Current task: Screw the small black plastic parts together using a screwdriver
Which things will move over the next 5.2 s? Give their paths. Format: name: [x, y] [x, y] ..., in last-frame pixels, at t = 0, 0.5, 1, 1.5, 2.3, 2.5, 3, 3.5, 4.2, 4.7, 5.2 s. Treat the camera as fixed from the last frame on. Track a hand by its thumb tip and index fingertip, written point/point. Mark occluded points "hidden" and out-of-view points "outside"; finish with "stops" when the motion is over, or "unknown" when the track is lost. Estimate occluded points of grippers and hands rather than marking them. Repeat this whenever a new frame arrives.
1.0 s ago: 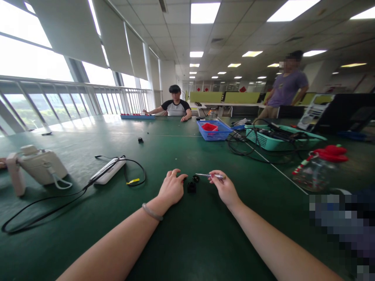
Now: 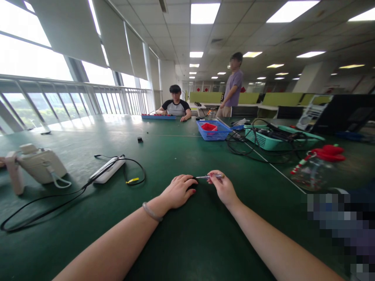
small black plastic parts: [193, 185] [193, 183] [191, 185] [190, 188] [169, 201] [134, 204] [99, 202] [99, 203] [102, 199] [100, 201] [99, 201]
left hand: [195, 190]/[199, 183] [190, 184]/[193, 182] [193, 189]/[195, 177] [195, 191]/[198, 180] [171, 202]/[174, 200] [135, 207]/[139, 205] [105, 188]/[104, 178] [98, 198]/[102, 188] [106, 202]/[111, 192] [98, 201]/[97, 190] [97, 202]/[99, 193]
right hand: [210, 173]/[208, 176] [212, 172]/[210, 177] [214, 172]/[211, 179] [219, 169]/[216, 177] stops

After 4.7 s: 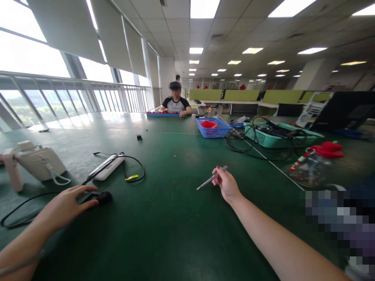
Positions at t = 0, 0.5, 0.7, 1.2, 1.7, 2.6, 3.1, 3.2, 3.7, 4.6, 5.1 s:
small silver screwdriver: [212, 179] [212, 179] [212, 178] [212, 178] [212, 178] [212, 179] [212, 178] [212, 178] [212, 178] [212, 178] [216, 169]
small black plastic parts: [100, 198] [98, 198] [97, 193] [110, 194] [108, 194] [105, 197] [105, 198] [105, 197] stops
left hand: [98, 198]/[97, 187] [97, 199]/[98, 190] [94, 192]/[93, 181] [112, 197]/[118, 187] [109, 196]/[116, 186] [106, 198]/[114, 190] [105, 199]/[113, 191] [106, 198]/[114, 190] [108, 197]/[115, 188] stops
right hand: [217, 166]/[214, 174] [216, 167]/[214, 174] [216, 167]/[214, 174] [217, 167]/[214, 173] [217, 167]/[214, 174] [217, 167]/[214, 174] [216, 167]/[214, 174] [216, 167]/[214, 174] [217, 167]/[214, 174] [216, 167]/[214, 174] [221, 163]/[218, 166]

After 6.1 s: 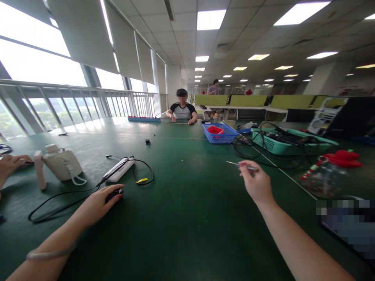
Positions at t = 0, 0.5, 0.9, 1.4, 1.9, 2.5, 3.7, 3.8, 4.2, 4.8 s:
small silver screwdriver: [243, 166] [209, 182] [208, 184] [208, 185] [214, 183] [205, 185] [191, 194] [192, 194] [193, 196] [180, 212]
right hand: [241, 165]/[238, 165] [208, 187]/[204, 181] [206, 188]/[202, 183] [206, 188]/[202, 184] [212, 186]/[208, 182] [205, 190]/[200, 185] [193, 203]/[188, 197] [194, 204]/[188, 198] [194, 203]/[188, 197] [184, 225]/[176, 217]

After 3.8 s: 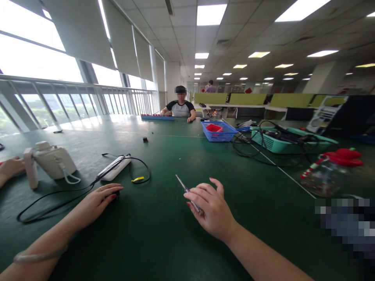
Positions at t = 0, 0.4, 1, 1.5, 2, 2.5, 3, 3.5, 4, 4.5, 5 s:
small silver screwdriver: [188, 194] [190, 195] [175, 212] [184, 204] [225, 185] [223, 184] [215, 171] [284, 156] [206, 174] [204, 182] [204, 182]
small black plastic parts: [115, 194] [115, 193] [112, 194] [112, 194] [174, 197] [196, 188] stops
left hand: [116, 195]/[123, 187] [117, 195]/[124, 188] [118, 198]/[121, 185] [118, 198]/[122, 184] [175, 202]/[185, 189] [201, 194]/[203, 180] [200, 194]/[202, 180] [199, 195]/[201, 179] [198, 194]/[199, 179] [199, 193]/[201, 182] [198, 195]/[199, 176]
right hand: [190, 203]/[184, 197] [190, 202]/[185, 197] [179, 226]/[171, 218] [185, 212]/[179, 207] [229, 169]/[227, 179] [227, 170]/[226, 178] [222, 164]/[215, 166] [293, 141]/[284, 147] [204, 179]/[202, 177] [203, 192]/[199, 184] [203, 193]/[199, 185]

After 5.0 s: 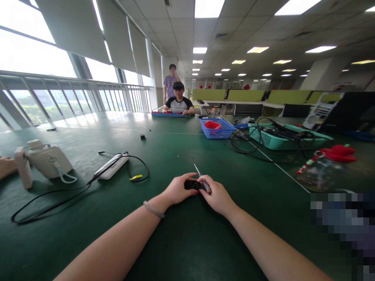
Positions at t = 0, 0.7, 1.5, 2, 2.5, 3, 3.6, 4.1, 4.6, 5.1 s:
small silver screwdriver: [203, 180] [203, 177] [206, 176] [160, 178] [193, 173] [219, 177] [207, 206] [204, 210] [240, 177] [296, 164]
left hand: [197, 193]/[198, 174] [198, 192]/[200, 177] [197, 199]/[203, 183] unknown
right hand: [201, 190]/[198, 183] [197, 191]/[197, 179] [204, 188]/[201, 177] [159, 190]/[152, 186] [192, 182]/[185, 179] [221, 172]/[214, 175] [202, 202]/[200, 206] [200, 208]/[198, 211] [236, 179]/[232, 177] [281, 156]/[274, 157]

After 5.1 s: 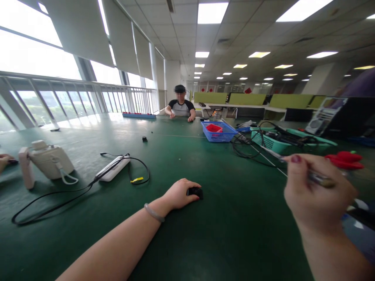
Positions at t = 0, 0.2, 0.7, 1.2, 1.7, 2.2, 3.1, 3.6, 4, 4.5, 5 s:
small silver screwdriver: [302, 172] [275, 172] [205, 214] [204, 215] [203, 218] [203, 218] [220, 207] [316, 178] [281, 185] [243, 193] [283, 181]
right hand: [286, 163]/[279, 164] [266, 163]/[263, 167] [199, 214]/[200, 215] [198, 216]/[199, 217] [196, 216]/[199, 220] [195, 214]/[199, 218] [211, 202]/[212, 209] [306, 162]/[298, 167] [265, 171]/[266, 182] [230, 186]/[237, 194] [271, 168]/[270, 177]

